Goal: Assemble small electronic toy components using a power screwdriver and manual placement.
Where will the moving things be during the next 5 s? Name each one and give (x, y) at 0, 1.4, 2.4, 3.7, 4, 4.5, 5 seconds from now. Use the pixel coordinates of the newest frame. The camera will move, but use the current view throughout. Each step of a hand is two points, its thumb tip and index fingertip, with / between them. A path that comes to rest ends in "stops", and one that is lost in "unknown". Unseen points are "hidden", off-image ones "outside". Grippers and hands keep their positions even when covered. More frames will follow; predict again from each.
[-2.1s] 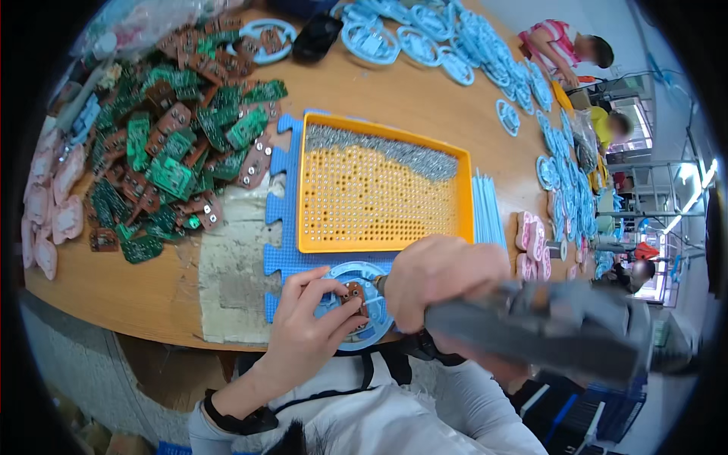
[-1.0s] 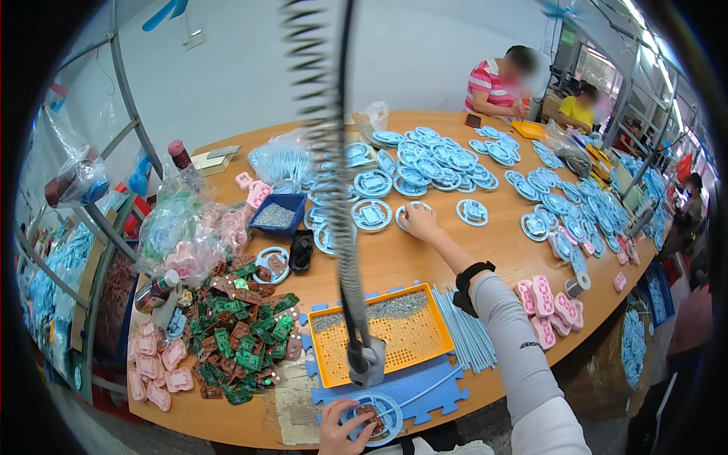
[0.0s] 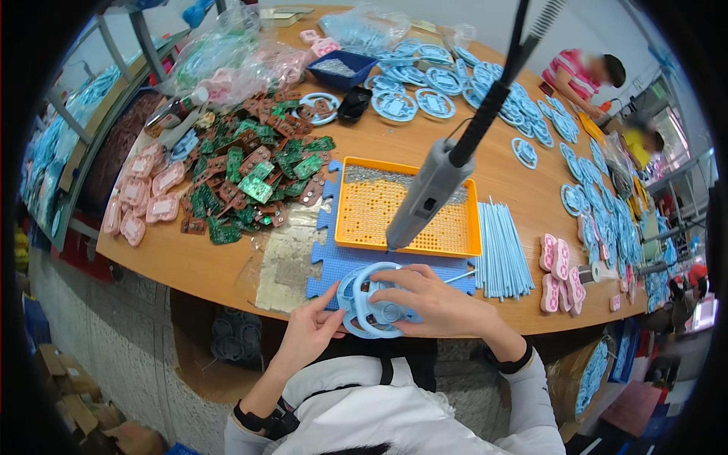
gray electric screwdriver: (429, 196) (429, 196) (429, 196) (455, 194) (435, 186) (419, 182) (462, 230)
light blue steering wheel toy housing: (362, 303) (363, 308) (349, 325) (382, 303) (392, 304) (392, 307) (390, 310)
light blue steering wheel toy cover: (382, 299) (363, 304) (348, 326) (379, 296) (389, 295) stops
left hand: (342, 313)/(338, 284) (358, 312)/(352, 288) (342, 328)/(343, 297) (381, 335)/(405, 322) (391, 331)/(412, 310) (391, 330)/(413, 312) (394, 334)/(409, 319)
right hand: (398, 325)/(375, 300) (354, 331)/(336, 276) (385, 329)/(372, 303) (506, 212)/(453, 178) (479, 227)/(433, 175) (446, 224)/(415, 176) (497, 248)/(457, 192)

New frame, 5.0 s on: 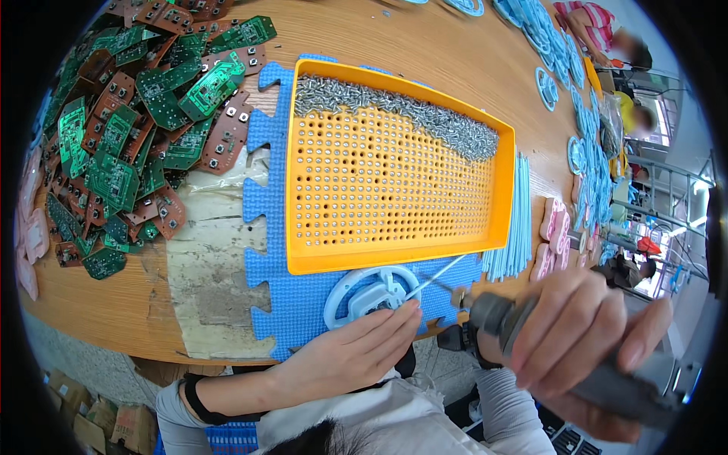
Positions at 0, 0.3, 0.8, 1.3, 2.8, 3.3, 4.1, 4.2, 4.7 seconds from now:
gray electric screwdriver: (574, 355) (546, 375) (538, 370) (534, 376) (555, 282) (542, 393) (503, 389) (527, 388) (566, 290)
right hand: outside/(627, 358) (516, 402)/(535, 362) (516, 391)/(507, 355) (518, 417)/(513, 393) (567, 411)/(529, 200) (526, 422)/(541, 399) (473, 418)/(479, 408) (472, 415)/(467, 410) (570, 432)/(544, 267)

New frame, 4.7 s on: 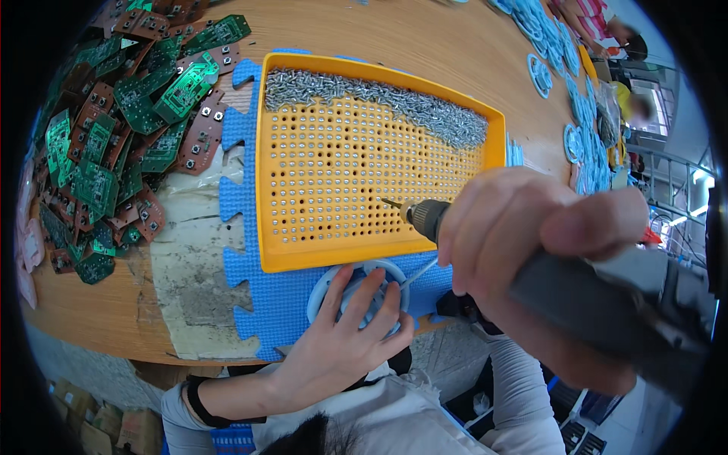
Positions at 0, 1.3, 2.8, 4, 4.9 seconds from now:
gray electric screwdriver: (563, 290) (553, 281) (464, 438) (479, 426) (552, 282)
light blue steering wheel toy housing: (358, 304) (364, 302) (369, 302) stops
light blue steering wheel toy cover: (358, 301) (364, 300) (368, 300) stops
left hand: (374, 342)/(396, 321) (387, 339)/(401, 319) (387, 349)/(413, 305) (392, 349)/(411, 311) (395, 341)/(408, 317)
right hand: (564, 449)/(535, 263) (583, 402)/(537, 189) outside/(441, 419) (405, 437)/(405, 429) (605, 401)/(586, 229)

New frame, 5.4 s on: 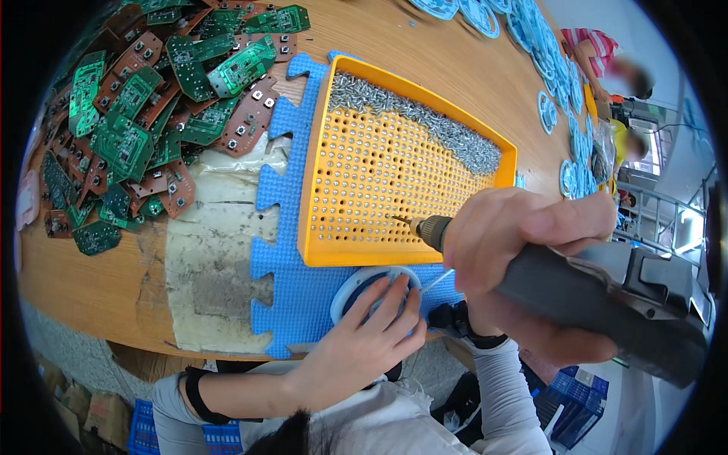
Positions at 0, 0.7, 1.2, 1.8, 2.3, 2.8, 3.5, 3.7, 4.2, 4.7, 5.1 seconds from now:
gray electric screwdriver: (563, 290) (463, 419) (455, 420) (566, 342) (565, 306) (572, 372) (471, 426) (445, 424) (495, 417) (588, 321) (589, 286)
left hand: (396, 345)/(410, 318) (406, 354)/(421, 310) (405, 359)/(421, 315) (393, 356)/(408, 315) (394, 357)/(410, 312) (366, 344)/(412, 307) (362, 343)/(418, 309) (365, 357)/(419, 311) (370, 355)/(421, 312) (374, 351)/(417, 311) (377, 350)/(418, 311)
right hand: (581, 404)/(546, 232) (446, 454)/(448, 441) (405, 440)/(405, 432) (582, 435)/(597, 322) (579, 411)/(551, 256) (606, 442)/(623, 375) (438, 445)/(447, 439) (419, 450)/(430, 445) (454, 450)/(438, 444) (600, 391)/(594, 255) (604, 352)/(561, 215)

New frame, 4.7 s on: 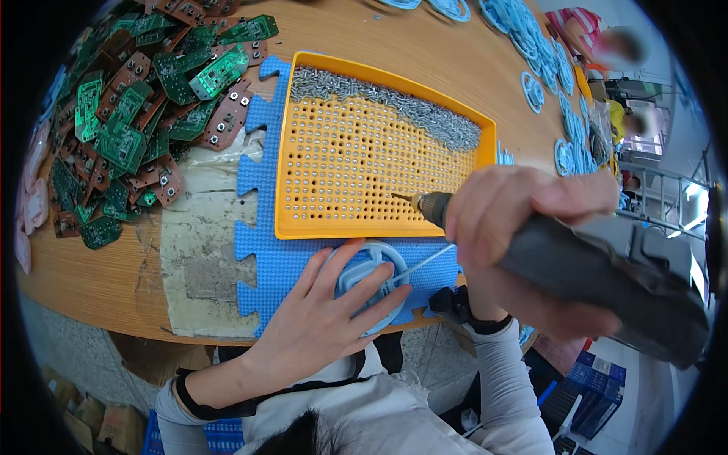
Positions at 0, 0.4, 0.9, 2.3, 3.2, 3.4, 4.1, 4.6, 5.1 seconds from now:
gray electric screwdriver: (563, 264) (555, 223) (579, 329) (544, 339) (396, 126) stops
light blue steering wheel toy housing: outside outside outside outside outside outside (419, 58) (437, 305) (361, 319)
small brown circuit board: (66, 224) (66, 224) (66, 224) (66, 224) (66, 224) (66, 224) (57, 215) (274, 320) (325, 315)
left hand: (366, 339)/(405, 294) (369, 337)/(406, 293) (376, 332)/(400, 264) (389, 311)/(403, 282) (133, 352)/(123, 335) (108, 277)/(102, 261) (68, 198)/(63, 197) (265, 339)/(264, 328) (324, 331)/(320, 324)
right hand: (601, 360)/(558, 190) (600, 313)/(516, 157) (626, 409)/(627, 306) (515, 402)/(489, 306) (422, 29)/(410, 0) (416, 18)/outside (421, 42)/(432, 30) (441, 268)/(438, 238) (359, 278)/(361, 259)

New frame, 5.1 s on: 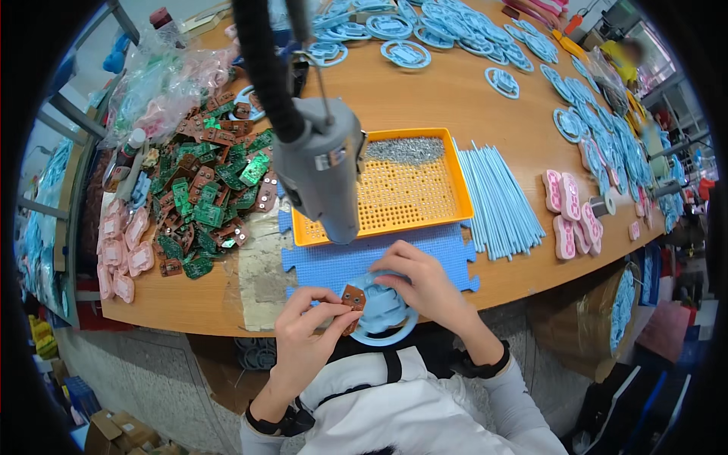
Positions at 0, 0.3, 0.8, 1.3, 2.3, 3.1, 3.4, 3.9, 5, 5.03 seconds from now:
light blue steering wheel toy housing: (381, 309) (387, 300) (385, 302) (383, 300) (375, 299) (379, 297) (379, 297) (382, 296) (358, 292) (358, 293)
small brown circuit board: (351, 307) (364, 305) (378, 299) (375, 298) (372, 300) (376, 299) (376, 299) (380, 298) (361, 295) (361, 295)
thin light blue plastic rod: hidden hidden hidden hidden hidden (476, 251) (455, 287) (453, 280) (430, 266) (430, 266)
left hand: (350, 318)/(343, 310) (365, 316)/(359, 306) (384, 309)/(373, 303) (383, 307)/(370, 302) (380, 326)/(373, 298) (388, 325)/(378, 297) (384, 324)/(375, 295) (391, 323)/(379, 295) (371, 316)/(361, 291) (371, 315)/(361, 291)
right hand: (378, 279)/(378, 265) (380, 272)/(371, 258) (401, 282)/(400, 264) (396, 279)/(395, 261) (438, 249)/(438, 240) (493, 258)/(483, 243) (459, 295)/(444, 281) (456, 290)/(436, 280) (423, 277)/(408, 272) (422, 278)/(408, 272)

